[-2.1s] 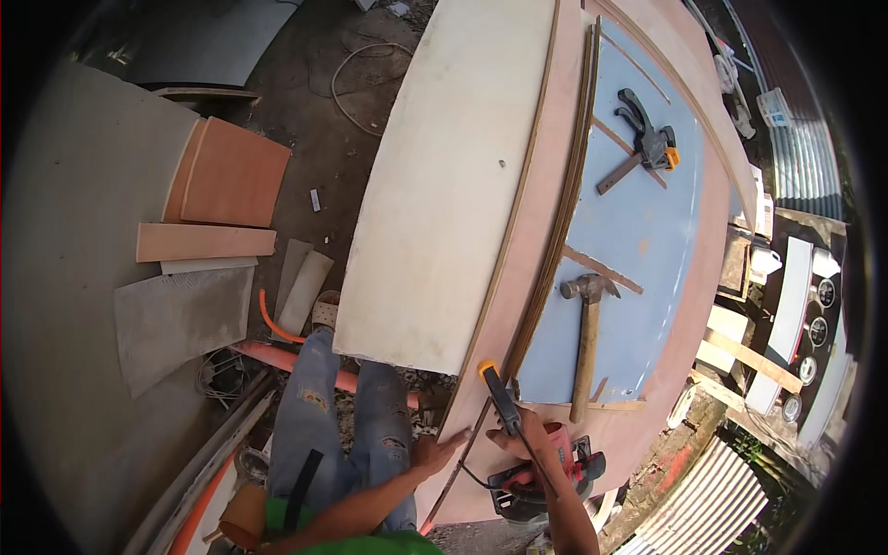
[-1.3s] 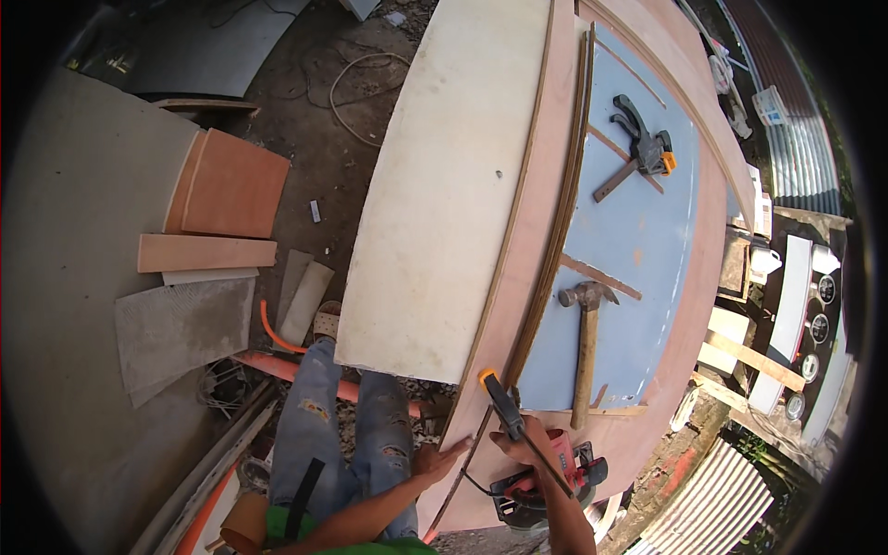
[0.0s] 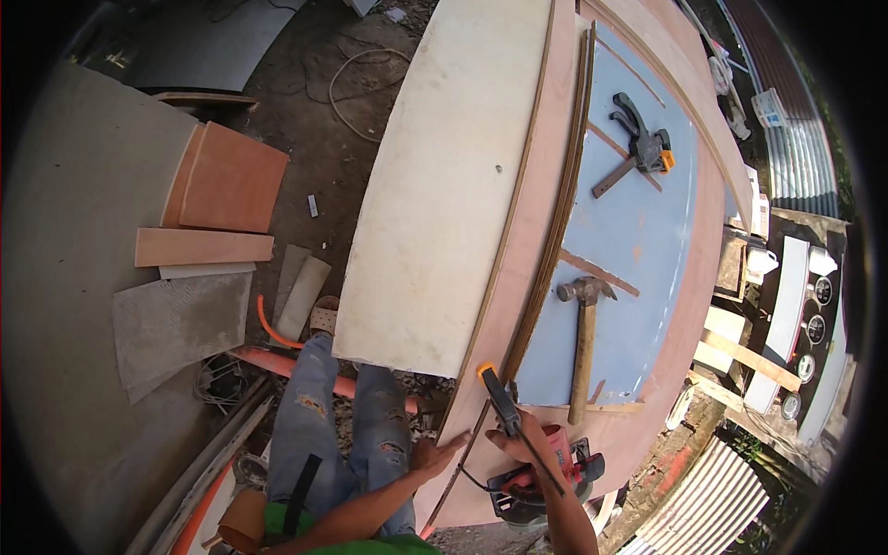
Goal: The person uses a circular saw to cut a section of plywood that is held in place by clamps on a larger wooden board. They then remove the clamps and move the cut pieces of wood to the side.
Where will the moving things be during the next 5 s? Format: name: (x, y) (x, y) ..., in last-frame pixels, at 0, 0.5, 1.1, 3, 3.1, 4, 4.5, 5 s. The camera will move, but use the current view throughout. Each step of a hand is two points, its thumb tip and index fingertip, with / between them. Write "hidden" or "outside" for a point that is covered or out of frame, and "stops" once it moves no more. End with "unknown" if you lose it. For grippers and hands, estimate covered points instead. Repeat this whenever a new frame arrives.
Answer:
black and orange bar clamp: (502, 401) (503, 404) (501, 400) (510, 417) stops
black and orange bar clamp: (645, 147) (645, 147) (645, 147) (645, 147) (645, 147) (636, 136) (616, 172) (640, 155)
long narrow plywood strip: (523, 246) (522, 249) (520, 259) (500, 240) (500, 240) (500, 240) (500, 240) (475, 275)
cigarette: hidden hidden hidden hidden hidden hidden outside (514, 5)
left hand: (468, 437)/(446, 451) (468, 439)/(441, 456) (467, 436)/(445, 451) (185, 253)/(178, 257) (186, 242)/(180, 246) outside outside (539, 11)/(511, 15)
right hand: (491, 434)/(501, 420) (498, 427)/(505, 422) (500, 438)/(508, 429) (512, 175)/(512, 190) (527, 150)/(526, 167) (603, 136)/(628, 164) (574, 157)/(582, 203) (633, 159)/(630, 177)

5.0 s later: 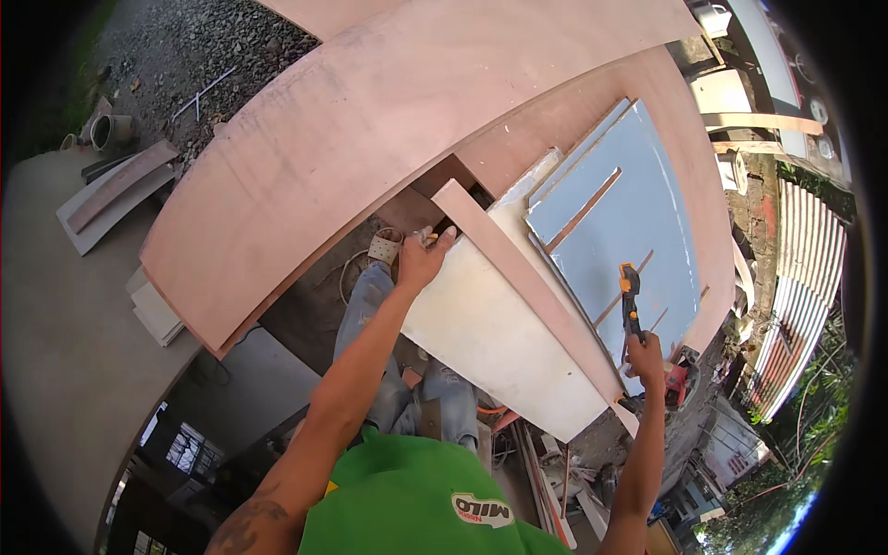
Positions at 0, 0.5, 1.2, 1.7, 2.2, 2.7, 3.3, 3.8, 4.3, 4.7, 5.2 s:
black and orange bar clamp: (631, 308) (544, 243) (522, 229) (516, 225) (520, 225) (523, 268) (516, 271) (541, 341) (537, 336) (554, 342) (590, 239)
long narrow plywood strip: (572, 333) (582, 337) (590, 335) (592, 333) (595, 331) (590, 346) (566, 325) (560, 323) (561, 326) (573, 324) (576, 318)
cigarette: (422, 236) hidden hidden hidden hidden hidden (427, 214) (423, 214) hidden hidden hidden
left hand: (452, 232)/(424, 232) (472, 230)/(467, 226) (475, 229)/(465, 224) (478, 232)/(466, 224) (483, 231)/(477, 222) (474, 229)/(465, 218) (455, 218)/(448, 208) (456, 217)/(452, 208) (458, 219)/(453, 213) (463, 220)/(459, 212) (468, 222)/(461, 220)
right hand: (629, 340)/(632, 345) (584, 258)/(571, 256) (558, 205)/(554, 227) (542, 184)/(556, 209) (538, 195)/(555, 206) (534, 307)/(549, 256) (525, 291)/(533, 257) (519, 373)/(526, 348) (526, 384)/(522, 350) (544, 383)/(545, 356) (600, 283)/(596, 245)

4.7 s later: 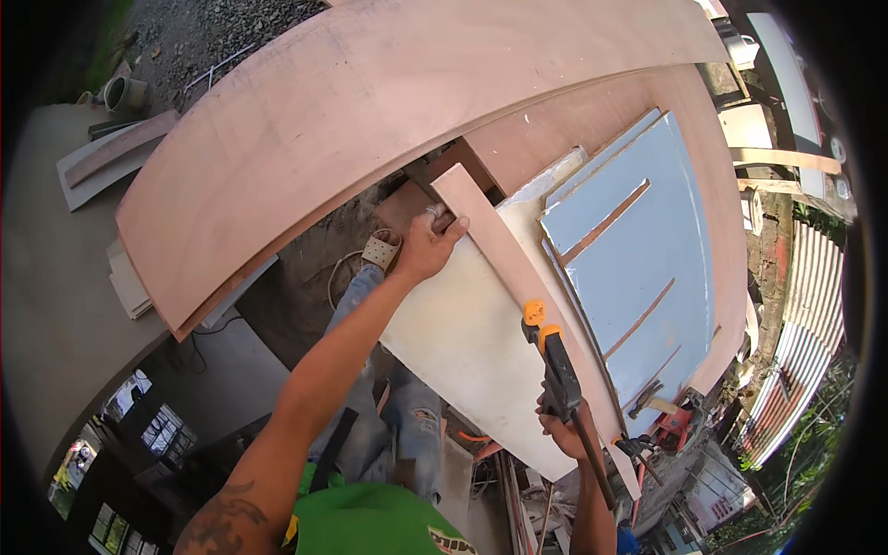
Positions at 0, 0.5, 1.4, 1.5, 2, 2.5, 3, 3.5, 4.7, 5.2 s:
black and orange bar clamp: (558, 372) (618, 248) (549, 219) (537, 216) (517, 225) (520, 219) (526, 224) (535, 224) (549, 219) (543, 215)
long narrow plywood strip: (574, 354) (561, 341) (552, 330) (549, 330) (547, 328) (544, 327) stops
left hand: (466, 217)/(462, 209) (471, 219)/(464, 218) (480, 225)/(471, 212) (480, 225)/(475, 213) (482, 228)/(480, 218) (480, 225)/(482, 217) (481, 222)/(492, 218) (482, 223)/(496, 222) (487, 229)/(491, 230) (486, 229)/(491, 231)
right hand: (542, 418)/(545, 387) (624, 302)/(622, 256) (567, 176)/(554, 169) (555, 174)/(544, 166) (540, 189)/(539, 173) (536, 186)/(519, 178) (549, 192)/(519, 184) (535, 164)/(535, 162) (565, 171)/(537, 164) (558, 168)/(533, 164)

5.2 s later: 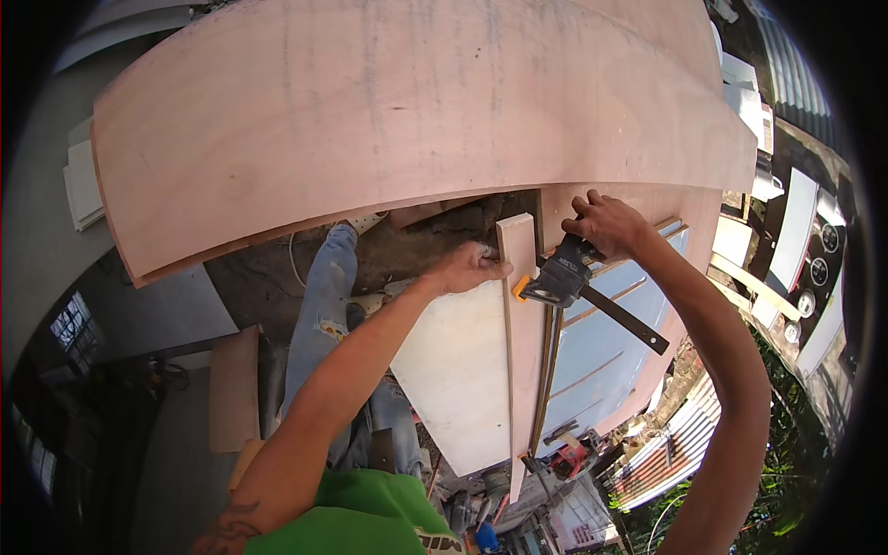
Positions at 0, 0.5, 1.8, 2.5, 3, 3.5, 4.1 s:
black and orange bar clamp: (562, 277) (559, 280) (542, 284) (537, 289) (534, 286) (515, 278) (577, 298)
long narrow plywood strip: (526, 368) (526, 366) (520, 372) (519, 372) (517, 373) (518, 376) (517, 405)
left hand: (512, 271)/(507, 265) (511, 271)/(507, 264) (504, 270)/(499, 268) (504, 274)/(500, 272) (501, 273)/(496, 271) (492, 271)/(486, 266) (477, 234)/(454, 240)
right hand: (594, 246)/(575, 231) (590, 246)/(573, 228) (580, 242)/(573, 229) (570, 235)/(572, 230) (567, 242)/(569, 228) (554, 232)/(554, 228) (649, 313)/(659, 298)

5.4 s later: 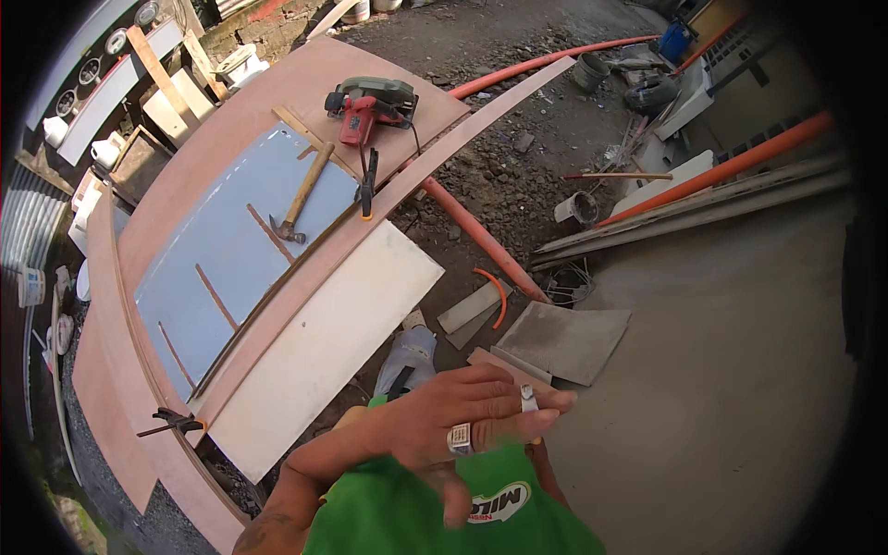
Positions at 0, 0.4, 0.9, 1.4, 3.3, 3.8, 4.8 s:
red and grey circular saw: (370, 108) (370, 108) (370, 108) (370, 108) (411, 70) (466, 74) (494, 175)
left hand: (461, 516)/(549, 397) (343, 314)/(636, 181) (459, 114)/(444, 109) (481, 183)/(467, 199) (523, 223)/(527, 238) (515, 173)/(509, 179) (488, 158)/(498, 159)
right hand: (515, 441)/(517, 446) (537, 301)/(539, 303) (463, 166)/(464, 167) (409, 157)/(414, 156) (428, 71)/(431, 76) (474, 76)/(478, 78) (501, 161)/(500, 163)

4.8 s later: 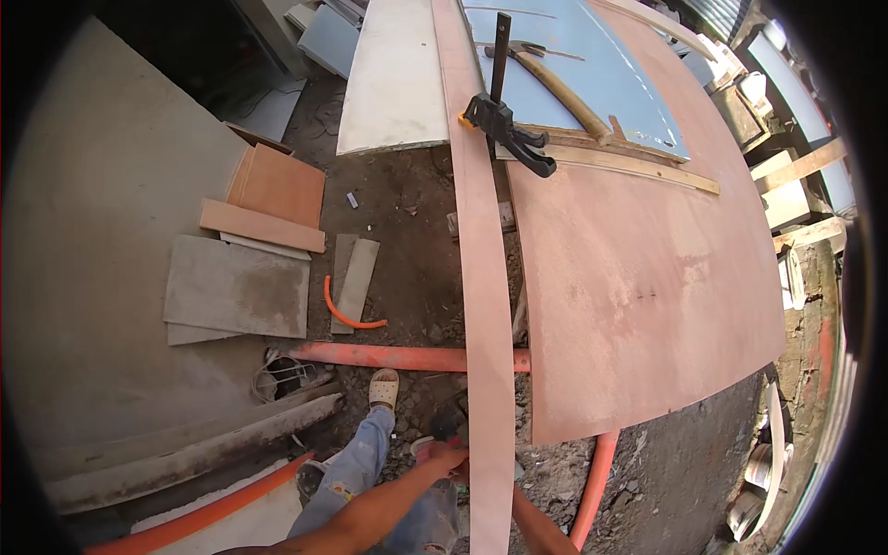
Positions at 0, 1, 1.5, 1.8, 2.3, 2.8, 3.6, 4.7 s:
red and grey circular saw: (447, 433) (371, 391) (253, 315) (213, 286) (242, 213) (341, 188) (366, 174) (391, 145)
left hand: (474, 448)/(462, 460) (384, 412)/(368, 412) (240, 324)/(243, 324) (194, 286)/(204, 288) (242, 244)/(244, 247) (323, 198)/(310, 216) (401, 261)/(421, 253) (445, 143)/(401, 141)
right hand: (452, 455)/(453, 454) (600, 497)/(613, 492) unknown

